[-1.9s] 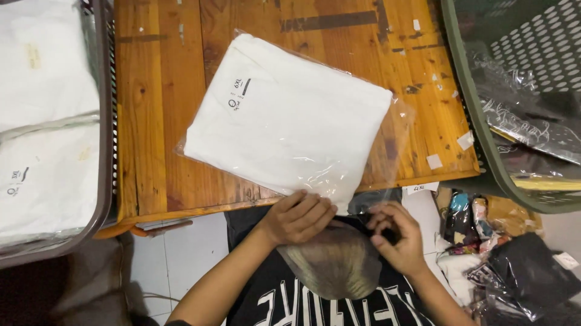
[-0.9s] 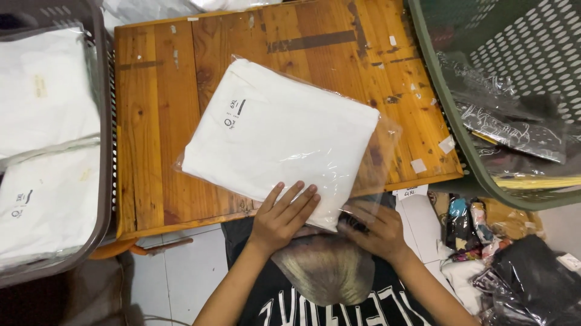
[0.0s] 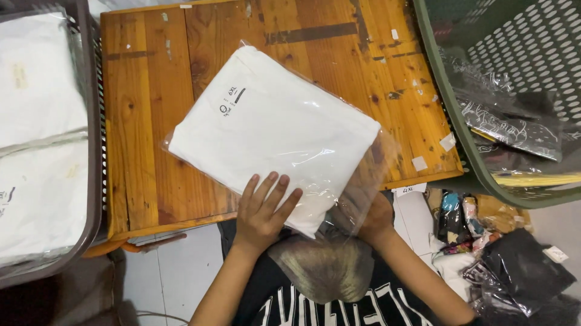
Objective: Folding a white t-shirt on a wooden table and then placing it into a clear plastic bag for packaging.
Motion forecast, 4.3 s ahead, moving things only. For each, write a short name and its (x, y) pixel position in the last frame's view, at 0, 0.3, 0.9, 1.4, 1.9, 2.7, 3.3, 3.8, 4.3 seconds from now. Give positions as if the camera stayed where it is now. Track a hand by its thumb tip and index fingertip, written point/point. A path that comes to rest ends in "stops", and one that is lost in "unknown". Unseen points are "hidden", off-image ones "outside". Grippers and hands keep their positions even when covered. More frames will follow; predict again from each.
folded white t-shirt in clear plastic bag: (277, 139) (269, 125) (264, 124) (263, 125) (265, 126) (278, 140) (262, 136) (260, 139) (276, 148)
left hand: (292, 201)/(303, 188) (263, 169)/(267, 146) (246, 181)/(242, 153) (247, 193)/(255, 174) (244, 233)/(261, 236) (223, 255)/(208, 276) (308, 203)/(269, 147) (306, 200)/(270, 150) (291, 175)/(264, 129)
right hand: (327, 201)/(320, 194) (318, 210)/(313, 200) (328, 191)/(349, 186) (356, 188)/(364, 177) (373, 124)/(388, 152) (380, 161)/(387, 171) (285, 176)/(284, 129) (281, 177)/(280, 131) (284, 126)/(278, 97)

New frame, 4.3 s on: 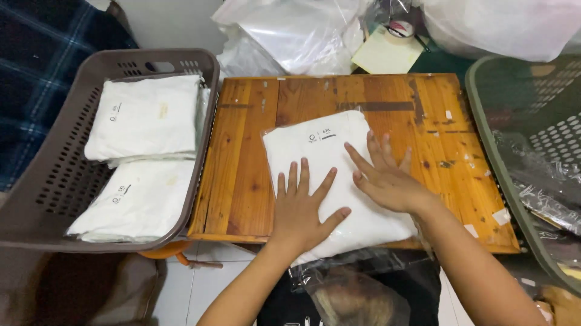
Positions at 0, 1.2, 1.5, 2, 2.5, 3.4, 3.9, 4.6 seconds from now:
folded white t-shirt in clear plastic bag: (340, 186) (336, 190) (339, 189) (335, 181) (336, 183) (310, 180) (357, 139) (356, 143)
left hand: (351, 206)/(333, 169) (315, 142)/(303, 122) (300, 143)/(286, 120) (331, 234)/(320, 196) (288, 257)/(299, 255) (287, 174)/(301, 164) (367, 201)/(366, 163) (344, 224)/(348, 222)
right hand: (350, 169)/(346, 148) (335, 131)/(333, 114) (350, 129)/(345, 105) (368, 237)/(359, 203) (348, 268)/(344, 231) (362, 237)/(364, 214) (407, 225)/(407, 207) (437, 184)/(440, 168)

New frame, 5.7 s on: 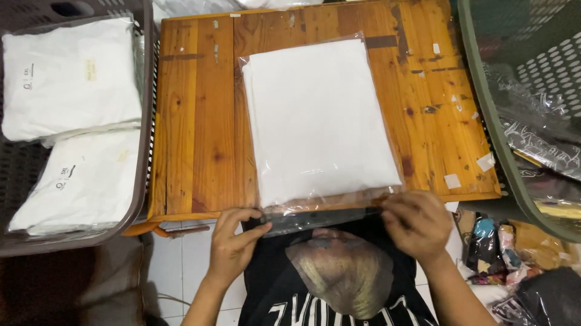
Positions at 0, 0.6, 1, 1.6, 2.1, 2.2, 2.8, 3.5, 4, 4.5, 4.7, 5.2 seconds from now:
folded white t-shirt in clear plastic bag: (318, 124) (315, 125) (315, 128) (316, 138) (317, 143) stops
left hand: (265, 229)/(272, 229) (259, 211)/(269, 218) (261, 215)/(261, 230) (257, 223)/(260, 234) (258, 230)/(255, 251) (259, 232)/(257, 251) (249, 235)/(250, 239) (255, 233)/(261, 235) (256, 232)/(258, 230) (253, 231)/(255, 233) (252, 230)/(255, 232) (256, 238)/(257, 234)
right hand: (384, 212)/(385, 204) (397, 188)/(396, 205) (403, 190)/(401, 204) (401, 210)/(396, 209) (401, 214)/(406, 208) (404, 214)/(410, 210) (422, 207)/(414, 199) (408, 216)/(405, 217) (404, 213)/(404, 211) (400, 222)/(403, 221) (401, 216)/(397, 213) (399, 219)/(399, 217)

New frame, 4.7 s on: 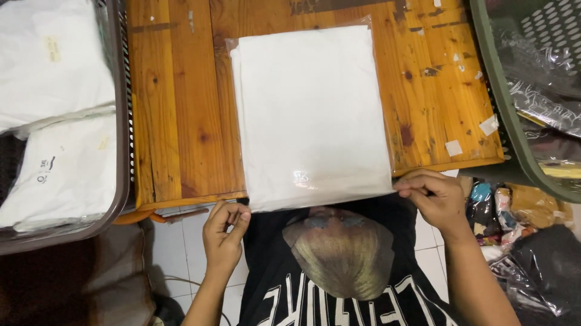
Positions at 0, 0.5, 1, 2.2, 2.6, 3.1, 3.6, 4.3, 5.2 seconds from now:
folded white t-shirt in clear plastic bag: (310, 119) (311, 120) (311, 120) (312, 118) (311, 117) (313, 119) (312, 117) (320, 123) (318, 131)
left hand: (246, 212)/(250, 215) (251, 221)/(252, 217) (246, 216)/(250, 214) (243, 199)/(250, 205) (250, 197)/(249, 200) (253, 195)/(253, 215) (252, 192)/(255, 201) (254, 193)/(253, 205) (266, 201)/(293, 216)
right hand: (401, 188)/(397, 185) (400, 192)/(399, 189) (403, 195)/(405, 193) (398, 175)/(401, 179) (392, 174)/(399, 174) (392, 174)/(403, 168) (395, 171)/(418, 145) (397, 171)/(422, 142) (344, 190)/(315, 176)

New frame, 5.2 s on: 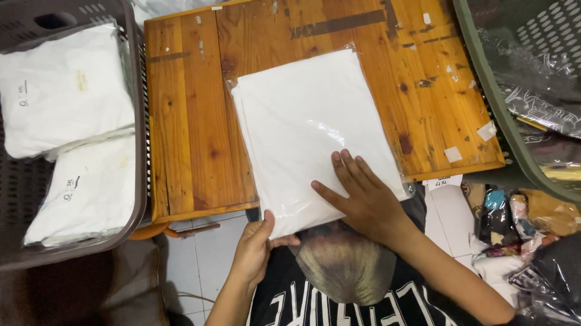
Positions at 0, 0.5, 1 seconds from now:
folded white t-shirt in clear plastic bag: (316, 143) (316, 148) (277, 83)
left hand: (270, 211)/(296, 224) (256, 214)/(275, 215) (245, 175)/(221, 142)
right hand: (343, 197)/(314, 184) (333, 206)/(318, 191) (364, 124)/(376, 95)

